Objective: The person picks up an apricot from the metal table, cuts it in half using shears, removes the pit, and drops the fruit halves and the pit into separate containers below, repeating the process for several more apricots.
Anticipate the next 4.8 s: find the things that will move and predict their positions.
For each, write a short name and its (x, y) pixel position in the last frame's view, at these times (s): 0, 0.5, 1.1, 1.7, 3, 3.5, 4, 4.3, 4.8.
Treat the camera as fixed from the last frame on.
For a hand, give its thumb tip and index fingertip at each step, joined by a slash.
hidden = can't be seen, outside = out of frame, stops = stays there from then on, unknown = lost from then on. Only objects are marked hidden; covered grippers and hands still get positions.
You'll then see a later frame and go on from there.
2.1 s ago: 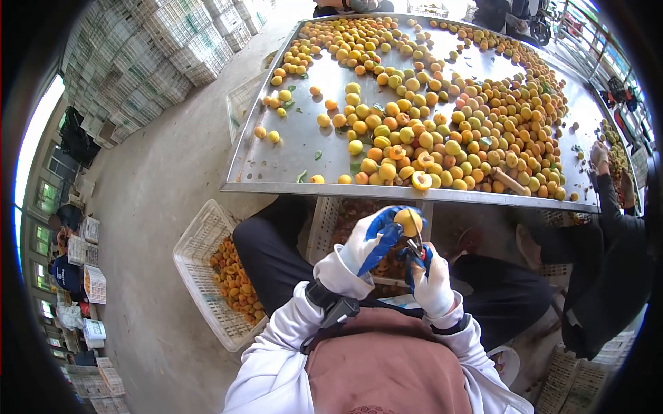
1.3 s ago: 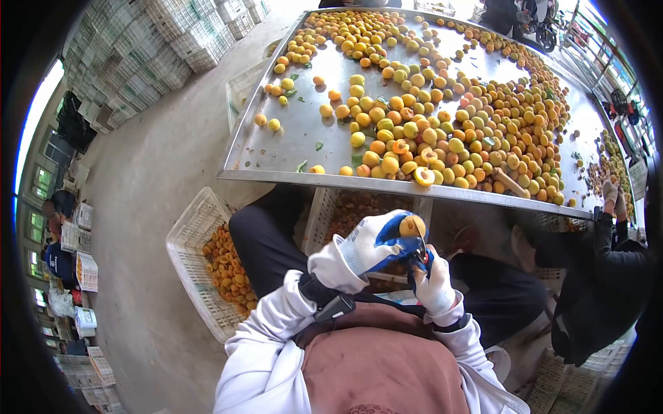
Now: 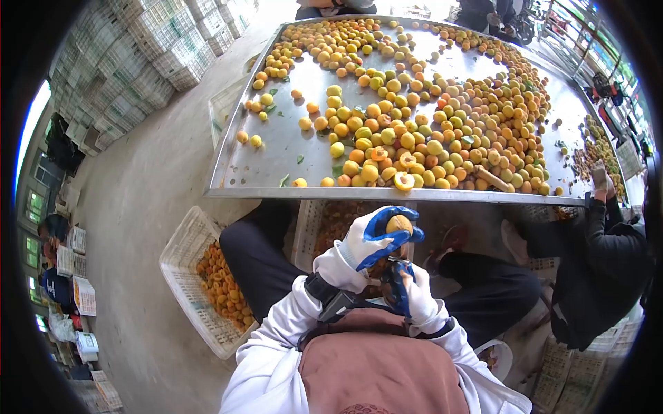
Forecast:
red-handled knife: (395, 263) (403, 240) (386, 245) (459, 163) (457, 175) stops
apricot: (399, 226) (400, 234) (361, 222) (338, 219) (349, 241) (354, 250) (341, 255) (348, 258) (347, 246)
left hand: (406, 238)/(412, 216) (404, 237)/(413, 227) (353, 214)/(376, 209) (330, 208)/(354, 210) (344, 232)/(360, 238) (349, 238)/(358, 238) (337, 239)/(350, 243) (344, 240)/(357, 246) (339, 230)/(359, 232)
right hand: (394, 270)/(388, 272) (393, 261)/(383, 254) (379, 254)/(372, 246) (455, 173)/(460, 157) (417, 259)/(416, 256) (425, 226)/(412, 209) (347, 218)/(347, 182) (476, 173)/(483, 166) (487, 169)/(492, 159)

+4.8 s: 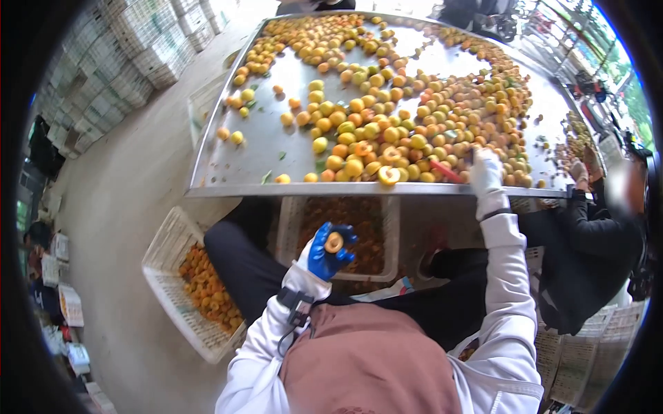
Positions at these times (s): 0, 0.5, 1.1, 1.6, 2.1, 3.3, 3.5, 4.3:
wooden-handled pitting tool: (473, 164) (353, 245) (349, 246) (351, 252) (353, 250) (402, 227) (407, 227) (365, 247)
apricot: (334, 242) (333, 230) (340, 228) (340, 227) (337, 222) hidden hidden hidden
apricot half: (388, 175) (388, 175) (388, 175) (388, 175) (388, 175) (391, 174) (388, 185) (354, 224)
left hand: (325, 227)/(345, 228) (316, 208)/(344, 217) (324, 207)/(352, 221) (330, 201)/(350, 224) (324, 199)/(344, 215) (386, 183)/(392, 159) (392, 187)/(387, 168) (345, 206)/(362, 215)
right hand: (470, 163)/(476, 153) (357, 259)/(351, 257) (347, 257)/(348, 249) (352, 253)/(337, 252) (353, 260)/(346, 254) (394, 238)/(392, 233) (398, 240)/(397, 231) (364, 259)/(365, 248)

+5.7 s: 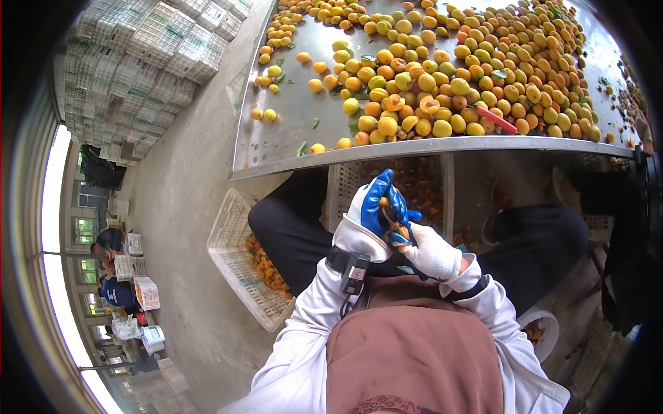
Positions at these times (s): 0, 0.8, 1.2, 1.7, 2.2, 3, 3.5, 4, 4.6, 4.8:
wooden-handled pitting tool: (400, 231) (400, 228) (402, 238) (402, 225) (414, 212) (405, 242) (405, 227) (409, 221) (405, 217) (406, 215)
apricot half: (384, 204) (390, 204) (386, 199) (381, 192) (396, 196) (395, 204) hidden hidden hidden hidden
apricot half: hidden hidden hidden (377, 136) (377, 136) (377, 136) (377, 136) (379, 159) (381, 188) (396, 193)
left hand: (387, 184)/(400, 198) (375, 167)/(397, 197) (385, 171)/(405, 203) (354, 164)/(379, 180) (372, 167)/(405, 175) (378, 167)/(401, 187) (224, 235)/(214, 232) (403, 134)/(387, 106) (366, 165)/(393, 171) (382, 173)/(405, 181)
right hand: (394, 242)/(391, 235) (396, 238)/(400, 235) (394, 245)/(390, 254) (399, 244)/(391, 230) (406, 225)/(412, 214) (409, 253)/(404, 263) (400, 237)/(413, 233) (405, 235)/(419, 230) (399, 232)/(404, 221) (398, 229)/(405, 218)

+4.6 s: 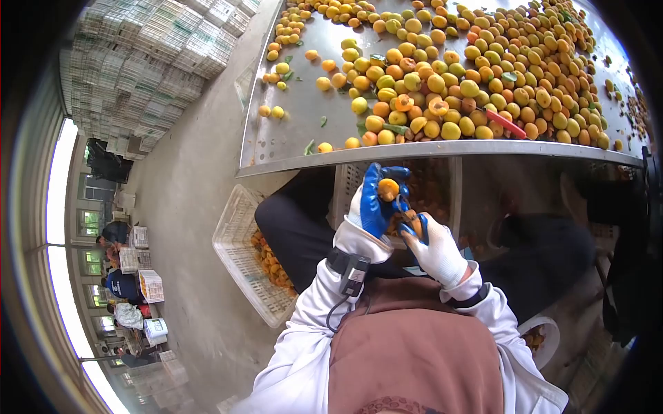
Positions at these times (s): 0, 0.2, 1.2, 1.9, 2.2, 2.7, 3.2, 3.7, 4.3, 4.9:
wooden-handled pitting tool: (411, 219) (412, 217) (414, 225) (410, 234) (410, 236) (407, 239) (409, 243) (411, 226) (423, 220) (430, 217)
apricot half: (387, 189) (403, 195) (409, 200) (400, 211) (395, 213) (392, 216) (385, 204) hidden hidden hidden
left hand: (373, 167)/(400, 173) (389, 174)/(412, 183) (397, 178)/(415, 193) (390, 174)/(404, 198) (381, 175)/(402, 203) (390, 181)/(399, 209) (361, 176)/(389, 194) (228, 224)/(215, 218) (399, 104)/(406, 90) (405, 107)/(396, 94)
right hand: (404, 234)/(410, 223) (404, 231)/(411, 220) (405, 233)/(402, 227) (400, 243)/(397, 240) (401, 244)/(398, 246) (400, 249)/(395, 239) (410, 249)/(401, 260) (406, 238)/(420, 230) (417, 231)/(426, 228) (420, 228)/(427, 219)

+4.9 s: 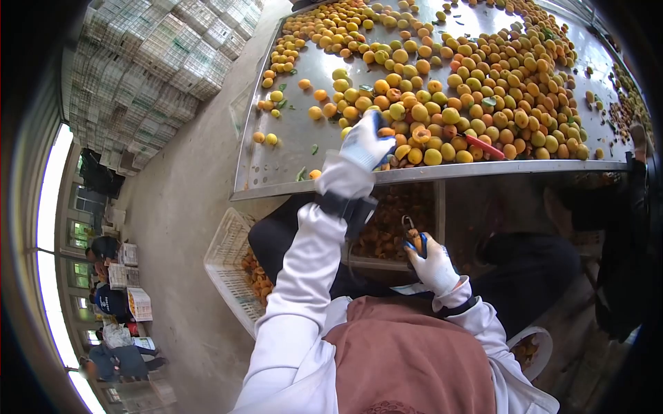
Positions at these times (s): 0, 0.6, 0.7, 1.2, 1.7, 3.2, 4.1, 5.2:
wooden-handled pitting tool: (414, 237) (398, 241) (400, 242) (400, 252) (398, 253) (398, 245) (423, 233) (391, 254)
apricot half: (386, 132) (385, 222) (388, 224) (388, 235) (388, 235) hidden hidden hidden
apricot half: (422, 135) (422, 135) (422, 135) (422, 135) (422, 135) (422, 135) (397, 141) (360, 231)
left hand: (390, 136)/(382, 124) (373, 207)/(393, 209) (377, 208)/(397, 213) (379, 212)/(391, 226) (380, 212)/(393, 226) (269, 209)/(254, 190) (408, 140)/(405, 138) (343, 213)/(368, 220)
right hand: (406, 247)/(412, 240) (391, 254)/(396, 245) (393, 253)/(398, 245) (392, 261)/(395, 257) (393, 262)/(399, 258) (392, 256)/(402, 253) (413, 243)/(417, 239) (385, 266)/(390, 255)

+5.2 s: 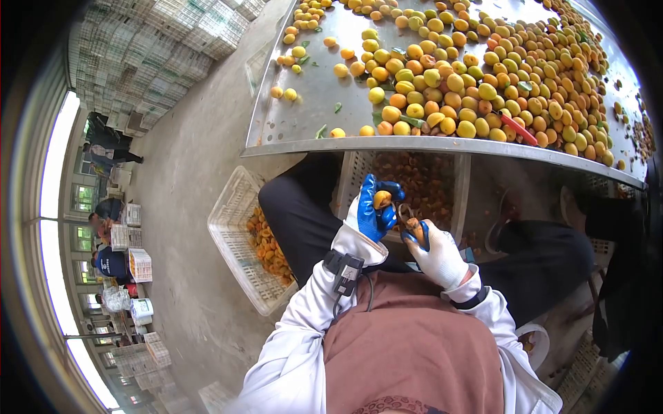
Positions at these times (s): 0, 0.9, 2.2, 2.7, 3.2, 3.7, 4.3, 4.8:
apricot half: (382, 199) (400, 207) (390, 212) (394, 210) (399, 211) (396, 215) (406, 210) (401, 201)
left hand: (367, 177)/(393, 187) (386, 180)/(406, 202) (380, 187)/(395, 208) (377, 185)/(399, 204) (382, 185)/(407, 204) (390, 185)/(404, 209) (397, 176)/(415, 207) (387, 172)/(409, 192)
right hand: (406, 240)/(413, 228) (402, 240)/(414, 238) (399, 245)/(402, 245) (402, 246)/(407, 237) (404, 245)/(409, 237) (402, 251)/(399, 252) (401, 241)/(397, 245) (411, 252)/(402, 244)

